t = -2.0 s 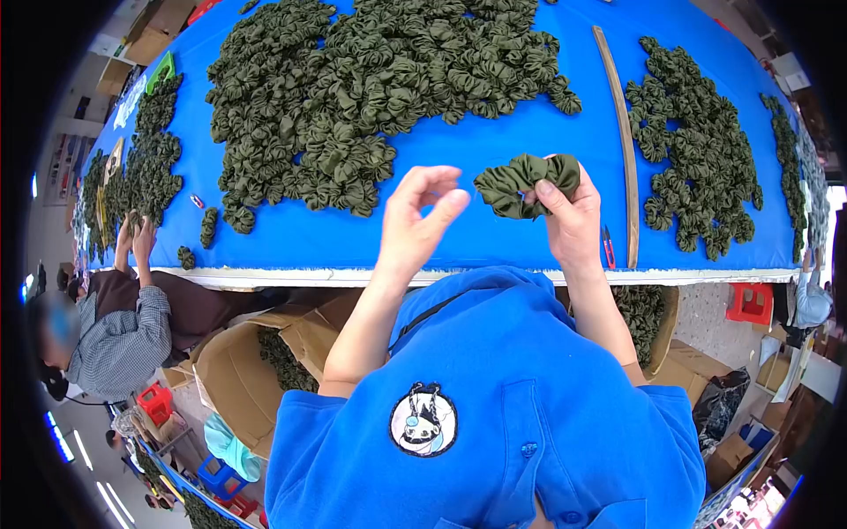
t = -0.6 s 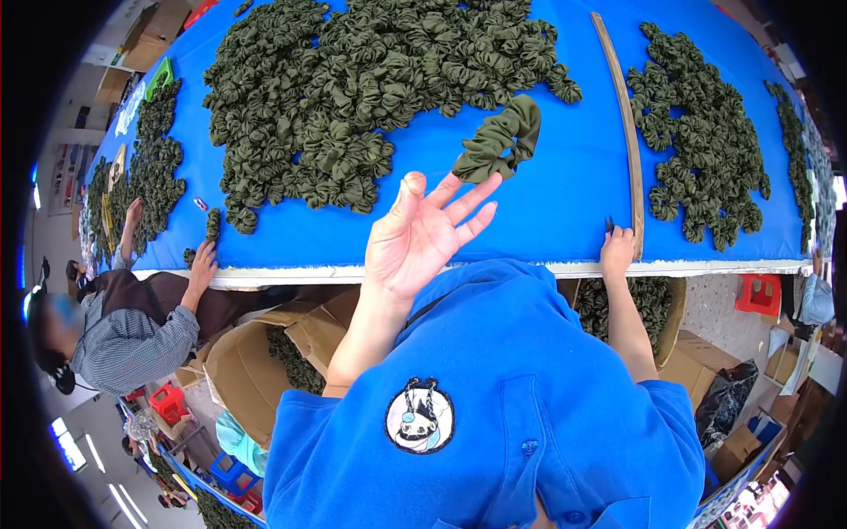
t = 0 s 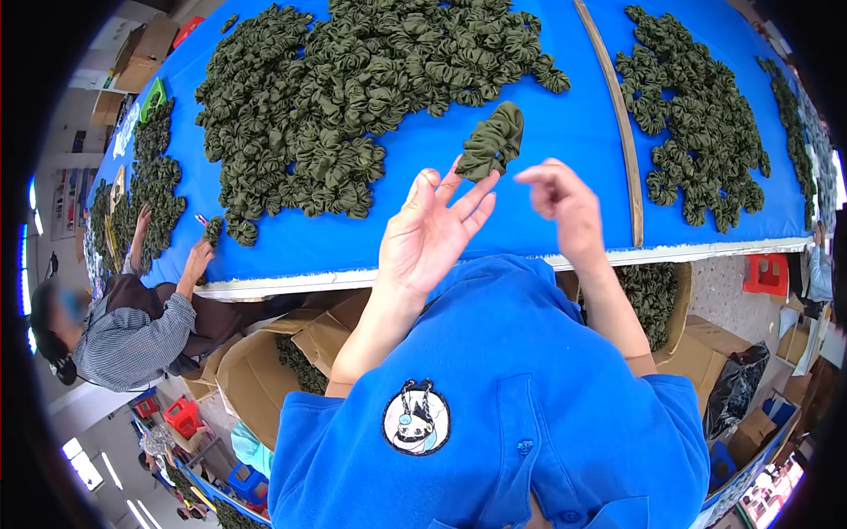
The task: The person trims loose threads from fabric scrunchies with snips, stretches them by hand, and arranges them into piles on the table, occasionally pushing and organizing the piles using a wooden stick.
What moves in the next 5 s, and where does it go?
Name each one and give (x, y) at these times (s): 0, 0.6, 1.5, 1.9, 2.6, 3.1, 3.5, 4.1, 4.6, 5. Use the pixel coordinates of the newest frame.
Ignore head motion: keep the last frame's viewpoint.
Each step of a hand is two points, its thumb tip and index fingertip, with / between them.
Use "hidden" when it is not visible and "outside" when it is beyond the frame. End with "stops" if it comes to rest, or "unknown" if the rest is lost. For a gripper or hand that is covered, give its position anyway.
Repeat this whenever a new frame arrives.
red thread snips: (556, 196) (482, 182) (494, 211) (533, 165) (584, 186) (601, 201) stops
olive green scrunchie: (491, 143) (489, 146) (505, 150) (486, 203) (395, 150) (414, 162) (469, 195) (341, 170) (448, 177) (464, 194)
left hand: (421, 183)/(427, 184) (422, 201)/(428, 200) (436, 206)/(446, 197) (466, 198)/(470, 189) (370, 185)/(367, 167) (385, 199)/(375, 166) (415, 208)/(423, 176) (342, 195)/(336, 176) (397, 191)/(399, 169) (414, 195)/(424, 182)
right hand: (551, 187)/(526, 175) (491, 196)/(493, 173) (481, 204)/(485, 186) (494, 180)/(500, 177) (562, 190)/(558, 185) (589, 201)/(602, 196) (530, 167)/(516, 146) (480, 184)/(470, 152) (504, 149)/(481, 143) (494, 178)/(485, 162)

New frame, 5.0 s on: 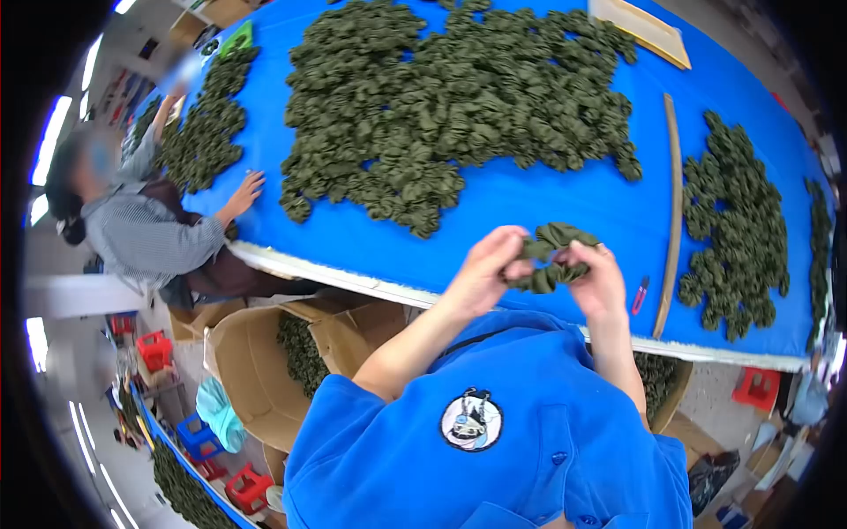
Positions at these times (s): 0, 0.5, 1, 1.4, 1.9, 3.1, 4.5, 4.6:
olive green scrunchie: hidden (475, 130) (563, 251) (561, 284) (577, 260) hidden hidden hidden
olive green scrunchie: hidden hidden hidden hidden hidden (534, 125) (534, 207) (543, 207)
left hand: (511, 245)/(520, 236) (487, 144)/(473, 134) (549, 238)/(547, 229) (546, 266)/(550, 248) (569, 240)/(570, 226) (551, 135)/(535, 135) (507, 196)/(511, 192) (518, 196)/(524, 195)
right hand: (576, 252)/(572, 234) (730, 248)/(736, 244) (561, 249)/(567, 224) (588, 282)/(588, 256) (597, 239)/(598, 224) (713, 248)/(712, 245) (584, 231)/(583, 215) (556, 238)/(553, 222)

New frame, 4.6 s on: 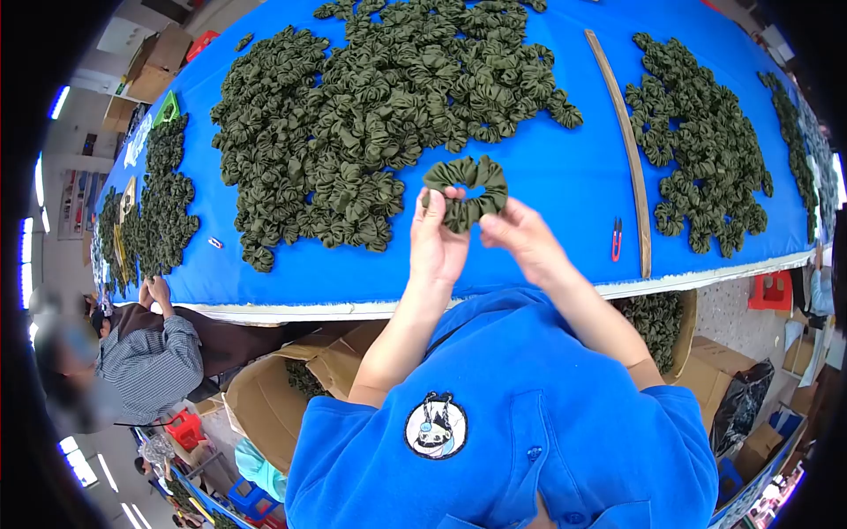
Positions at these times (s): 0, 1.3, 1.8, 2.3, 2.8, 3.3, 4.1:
olive green scrunchie: (466, 192) (463, 177) (483, 255) (504, 296) (419, 194) (486, 237) hidden
left hand: (435, 190)/(443, 187) (447, 179)/(447, 168) (457, 258)/(472, 238) (493, 258)/(505, 225) (363, 206)/(397, 197) (436, 228)/(461, 218) (388, 178)/(399, 161)
right hand: (488, 219)/(483, 202) (503, 191)/(504, 174) (501, 218)/(493, 195) (486, 286)/(468, 254) (501, 224)/(492, 204) (512, 223)/(505, 203) (564, 226)/(560, 219)

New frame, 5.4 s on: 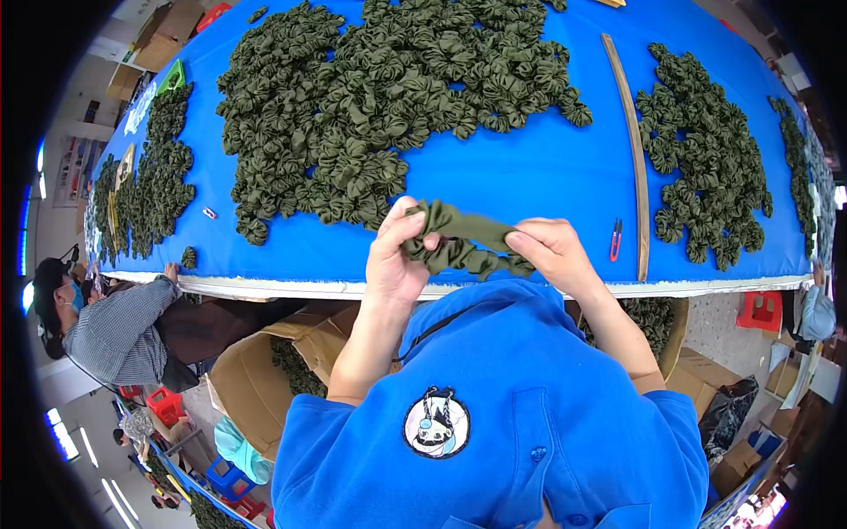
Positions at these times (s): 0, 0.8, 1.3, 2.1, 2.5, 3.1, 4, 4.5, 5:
olive green scrunchie: (470, 242) (534, 211) hidden hidden hidden hidden hidden hidden hidden
olive green scrunchie: hidden hidden hidden hidden hidden (406, 128) (475, 261) (464, 193) (485, 214)
left hand: (417, 218)/(417, 211) (489, 220)/(497, 207) (432, 196)/(439, 190) (406, 206)/(413, 201) (382, 158)/(385, 154) (416, 140)/(417, 133) (453, 256)/(456, 224) (438, 192)/(447, 179) (435, 204)/(454, 203)
right hand: (507, 245)/(500, 236) (554, 218)/(556, 207) (814, 386)/(821, 371) (768, 427)/(761, 436) (772, 483)/(767, 471) (679, 259)/(682, 252) (518, 268)/(496, 244) (472, 225)/(472, 201) (522, 194)/(515, 183)

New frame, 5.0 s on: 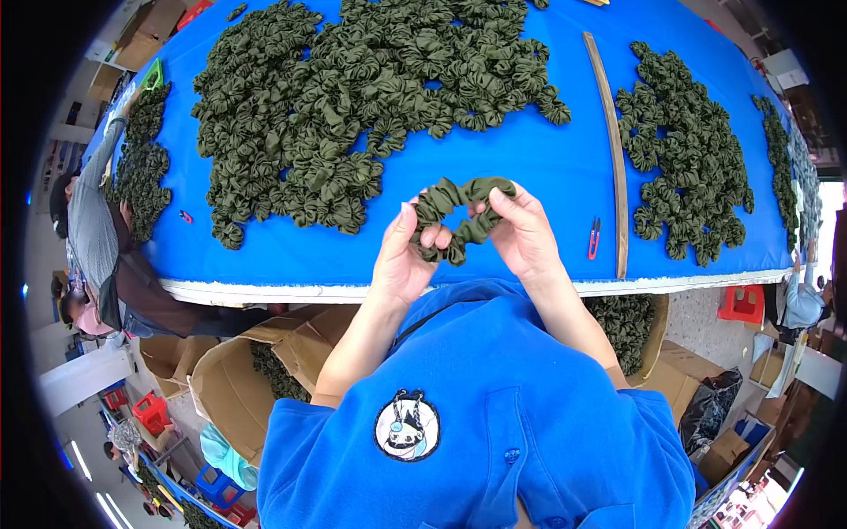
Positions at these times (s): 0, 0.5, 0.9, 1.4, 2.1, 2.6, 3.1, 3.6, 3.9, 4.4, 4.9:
olive green scrunchie: (459, 218) (453, 221) (437, 221) (475, 231) (443, 214) (458, 217) (646, 187) hidden hidden hidden hidden
olive green scrunchie: hidden hidden hidden hidden hidden hidden hidden (401, 163) (466, 203) (462, 192) (455, 182)
left hand: (408, 209)/(428, 208) (432, 206)/(439, 212) (396, 203)/(424, 207) (414, 215)/(444, 211) (403, 203)/(431, 187) (426, 209)/(442, 191) (348, 178)/(343, 173) (385, 184)/(379, 179) (435, 203)/(419, 182) (425, 204)/(433, 183) (431, 193)/(441, 187)
right hand: (498, 196)/(491, 185) (475, 207)/(478, 182) (557, 189)/(553, 196) (502, 206)/(497, 185) (454, 229)/(447, 221) (491, 244)/(486, 231) (652, 186)/(651, 182) (533, 187)/(526, 175) (470, 213)/(464, 183) (494, 193)/(498, 142) (470, 202)/(467, 188)

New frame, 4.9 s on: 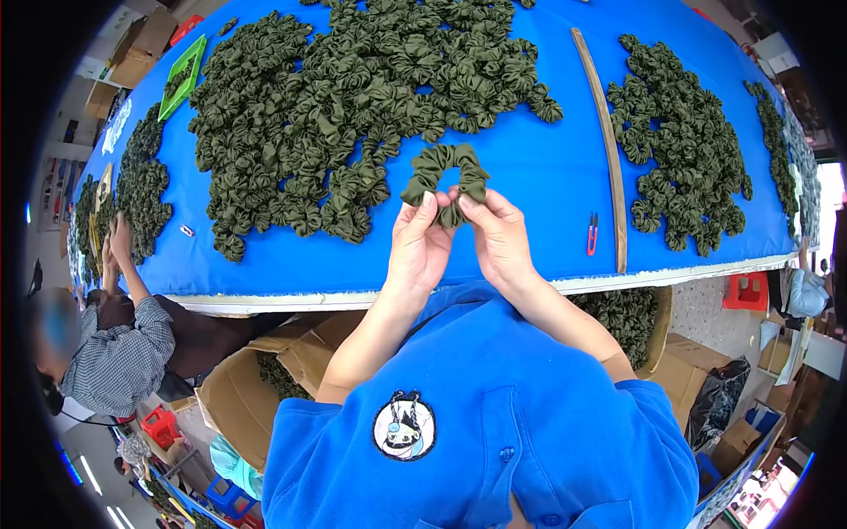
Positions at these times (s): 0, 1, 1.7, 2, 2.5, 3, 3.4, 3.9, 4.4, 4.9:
olive green scrunchie: hidden (374, 174) (455, 249) (458, 230) (446, 198) (457, 227) hidden hidden hidden hidden
olive green scrunchie: hidden hidden hidden hidden hidden hidden (360, 184) (474, 214) (415, 198) (485, 215)
left hand: (423, 196)/(432, 190) (357, 197)/(367, 186) (454, 230)/(454, 199) (425, 238)/(432, 201) (423, 213)/(420, 184) (431, 214)/(430, 189) (366, 182)/(356, 184) (469, 238)/(447, 213) (410, 192)/(420, 178) (427, 199)/(450, 192)
right hand: (461, 203)/(458, 189) (574, 180)/(569, 169) (456, 233)/(451, 212) (505, 187)/(503, 177) (476, 205)/(469, 210) (476, 214)/(470, 203) (680, 184)/(671, 179) (478, 215)/(471, 185) (541, 185)/(529, 160) (502, 206)/(499, 193)

